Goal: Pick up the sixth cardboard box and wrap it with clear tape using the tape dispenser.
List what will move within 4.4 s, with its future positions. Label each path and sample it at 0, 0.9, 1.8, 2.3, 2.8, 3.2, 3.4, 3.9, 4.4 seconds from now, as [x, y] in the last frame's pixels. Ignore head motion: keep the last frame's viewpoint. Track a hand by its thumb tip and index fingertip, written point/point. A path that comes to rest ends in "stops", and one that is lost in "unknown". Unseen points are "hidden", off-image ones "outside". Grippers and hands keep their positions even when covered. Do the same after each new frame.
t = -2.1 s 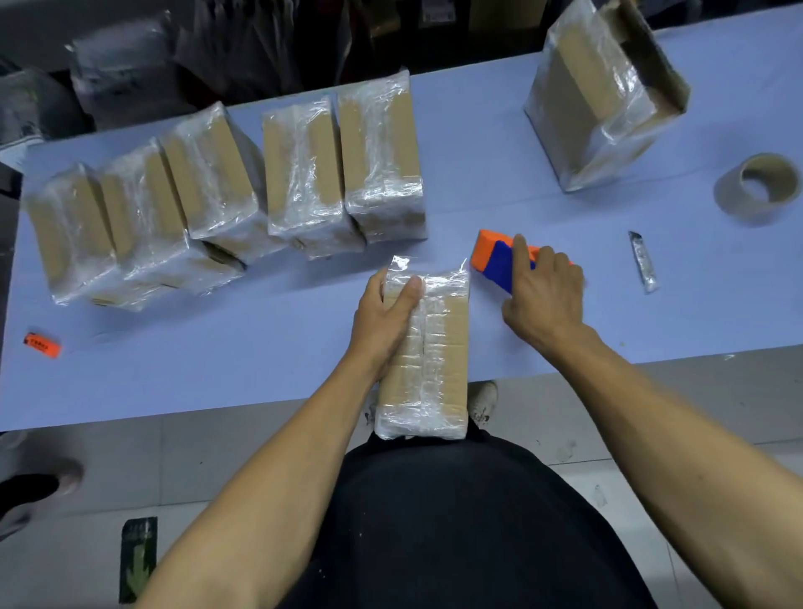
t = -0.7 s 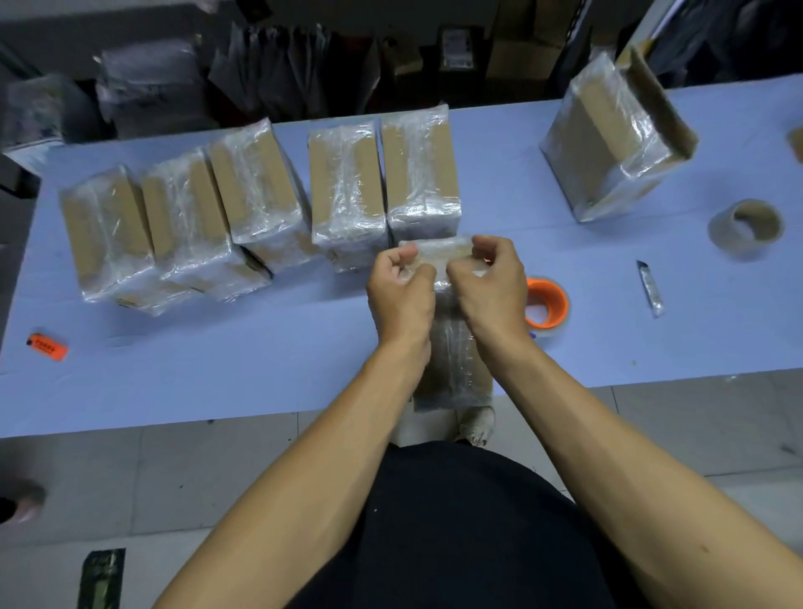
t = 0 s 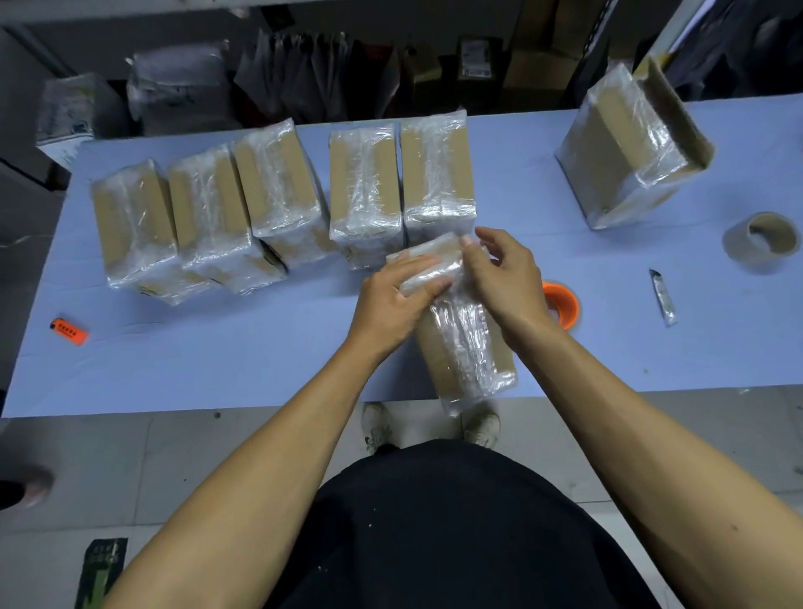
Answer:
taped cardboard box: [454, 324] [444, 327] [461, 361] stops
orange and blue tape dispenser: [556, 305] [556, 305] [542, 292] [581, 269] [596, 237] [560, 237] [547, 233] [562, 269] [569, 289]
left hand: [442, 277]/[435, 257] [405, 318]/[388, 317] [460, 305]/[461, 283] [465, 300]/[460, 271] [522, 195]/[523, 219] [505, 194]/[504, 220] [482, 217]/[495, 228] [426, 229]/[430, 247] [420, 263]/[426, 276]
right hand: [465, 241]/[470, 232] [492, 293]/[500, 286] [531, 321]/[533, 301] [554, 310]/[587, 277] [553, 275]/[589, 235] [533, 269]/[567, 229] [523, 266]/[555, 224] [549, 302]/[571, 271] [553, 321]/[573, 293]

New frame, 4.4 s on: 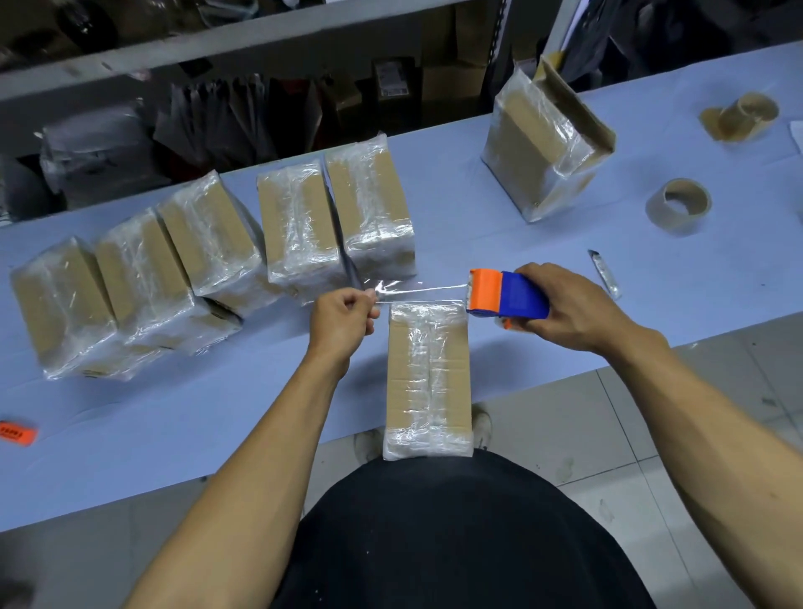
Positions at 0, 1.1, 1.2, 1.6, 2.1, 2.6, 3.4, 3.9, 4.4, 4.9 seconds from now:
taped cardboard box: [428, 379] [422, 375] [424, 373] [427, 373] [420, 373] [425, 384] [425, 357] [424, 352] [424, 328] [468, 247]
orange and blue tape dispenser: [507, 295] [519, 320] [523, 322] [484, 310] [492, 294] [504, 297] stops
left hand: [369, 291]/[377, 303] [427, 300]/[421, 310] [429, 300]/[422, 310] [433, 298]/[422, 309] [408, 296]/[394, 299] [389, 307]/[396, 317] [389, 302]/[381, 291] [392, 281]/[394, 272] [417, 342]/[407, 314] [447, 265]/[451, 246]
right hand: [505, 323]/[518, 292] [513, 345]/[522, 315] [522, 349]/[528, 317] [508, 320]/[499, 302] [491, 324]/[484, 287] [435, 294]/[443, 315] [438, 287]/[460, 260] [435, 268]/[436, 250] [436, 325]/[441, 305] [499, 276]/[492, 242]

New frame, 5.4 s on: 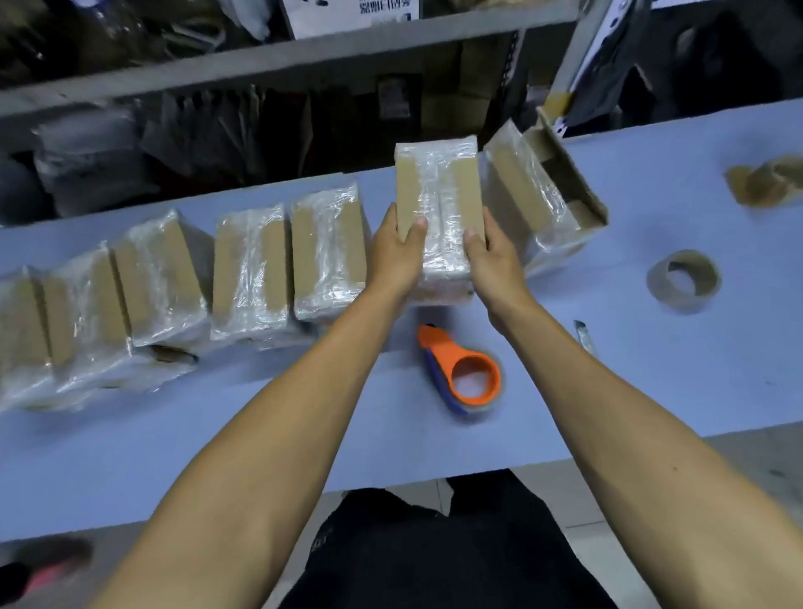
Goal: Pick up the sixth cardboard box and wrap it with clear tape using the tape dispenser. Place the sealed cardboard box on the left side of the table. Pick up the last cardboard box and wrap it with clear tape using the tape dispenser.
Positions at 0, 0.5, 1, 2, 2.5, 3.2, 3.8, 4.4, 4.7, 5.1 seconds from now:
taped cardboard box: [439, 216] [431, 227] stops
taped cardboard box: [542, 195] [542, 195] [533, 197] [542, 207] [543, 255] [350, 400] [358, 406] [354, 409] [363, 409] [360, 446]
orange and blue tape dispenser: [460, 370] [460, 370] [460, 370] [460, 370] [460, 370] [460, 370] [457, 358] [461, 353] [366, 385] [368, 392]
left hand: [422, 219]/[424, 210] [424, 230]/[391, 218] [539, 190]/[534, 153] [582, 207]/[525, 177] [552, 300]/[555, 223] [274, 412]/[263, 381] [306, 419]/[279, 390] [311, 417]/[291, 393] [326, 409]/[311, 381] [304, 390]/[328, 406]
right hand: [468, 234]/[460, 210] [456, 236]/[466, 220] [584, 153]/[575, 142] [593, 197]/[581, 203] [603, 189]/[649, 155] [398, 395]/[409, 390] [428, 382]/[451, 380] [448, 402]/[477, 367] [372, 435]/[373, 392] [368, 442]/[366, 391]

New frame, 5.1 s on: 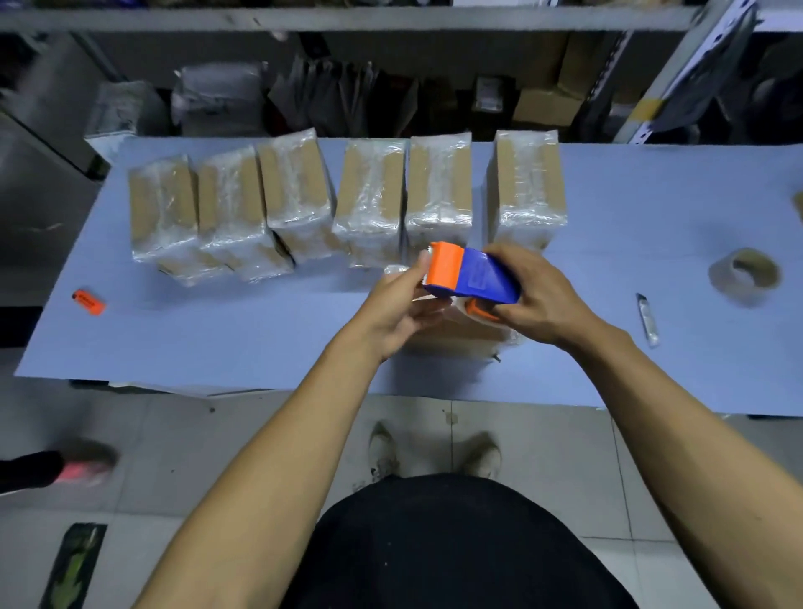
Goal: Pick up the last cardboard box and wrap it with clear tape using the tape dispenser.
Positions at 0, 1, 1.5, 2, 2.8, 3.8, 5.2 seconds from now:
taped cardboard box: [454, 321] [454, 321] [454, 321] [454, 321] [454, 321] [460, 307] [420, 294]
orange and blue tape dispenser: [472, 276] [473, 279] [471, 280] [469, 278] [490, 284] [473, 282] [537, 341]
left hand: [426, 257]/[440, 276] [439, 288]/[446, 288] [418, 272]/[430, 279] [433, 288]/[438, 281] [374, 307]/[370, 304] [401, 261]/[409, 294] [470, 295]/[457, 260]
right hand: [477, 301]/[478, 265] [478, 310]/[479, 268] [476, 310]/[476, 267] [475, 306]/[470, 263] [500, 307]/[487, 262] [485, 296]/[478, 251] [546, 363]/[554, 335]

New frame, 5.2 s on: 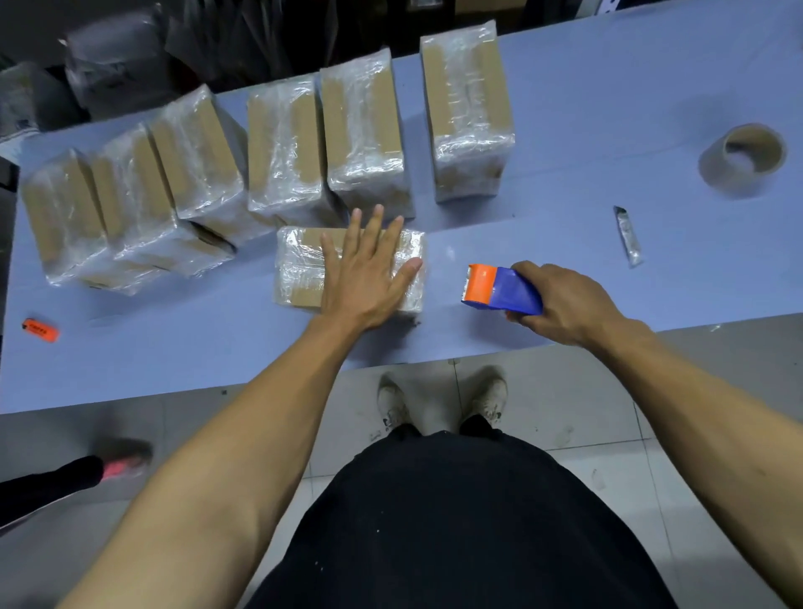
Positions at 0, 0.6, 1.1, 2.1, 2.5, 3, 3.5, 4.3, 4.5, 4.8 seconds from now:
taped cardboard box: [350, 270] [343, 279] [388, 333] [383, 335] [383, 335] [383, 330] [383, 328] [379, 330] [380, 332] [349, 307]
orange and blue tape dispenser: [502, 289] [436, 276] [450, 230] [423, 228] [472, 241] [463, 253] [496, 262] [459, 249] [457, 265] [457, 265]
left hand: [411, 257]/[394, 217] [412, 256]/[385, 228] [374, 253]/[367, 263] [310, 216]/[314, 225] [308, 251]/[314, 260] [340, 259]/[348, 285] [373, 245]/[371, 270] [348, 259]/[347, 263] [345, 262]/[351, 269] [309, 238]/[317, 258]
right hand: [510, 315]/[516, 281] [444, 291]/[446, 267] [461, 259]/[468, 219] [438, 258]/[430, 198] [482, 268]/[483, 227] [467, 280]/[475, 243] [505, 289]/[509, 253] [460, 289]/[451, 239] [420, 257]/[409, 266] [380, 216]/[394, 243]

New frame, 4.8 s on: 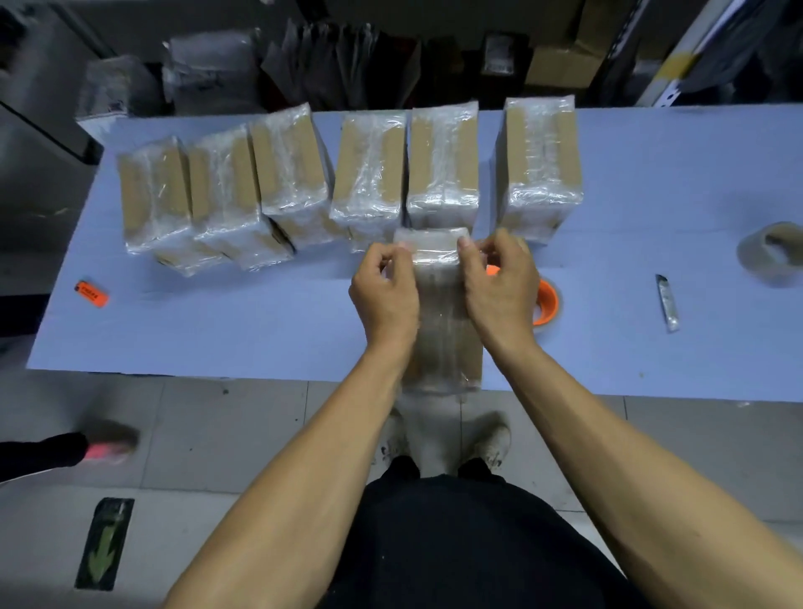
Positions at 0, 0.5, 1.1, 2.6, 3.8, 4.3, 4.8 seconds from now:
taped cardboard box: [439, 314] [426, 325] [396, 298] [443, 347] stops
orange and blue tape dispenser: [537, 299] [537, 299] [537, 299] [524, 260] [474, 234] [527, 263] [513, 276]
left hand: [399, 248]/[407, 266] [409, 265]/[401, 250] [343, 296]/[341, 304] [430, 293]/[409, 263] [397, 224]/[401, 232] [351, 268]/[356, 278] [406, 311]/[400, 322]
right hand: [470, 239]/[479, 265] [425, 265]/[450, 239] [464, 292]/[481, 284] [537, 276]/[543, 264] [482, 269]/[493, 231] [530, 291]/[542, 262] [508, 302]/[528, 281]

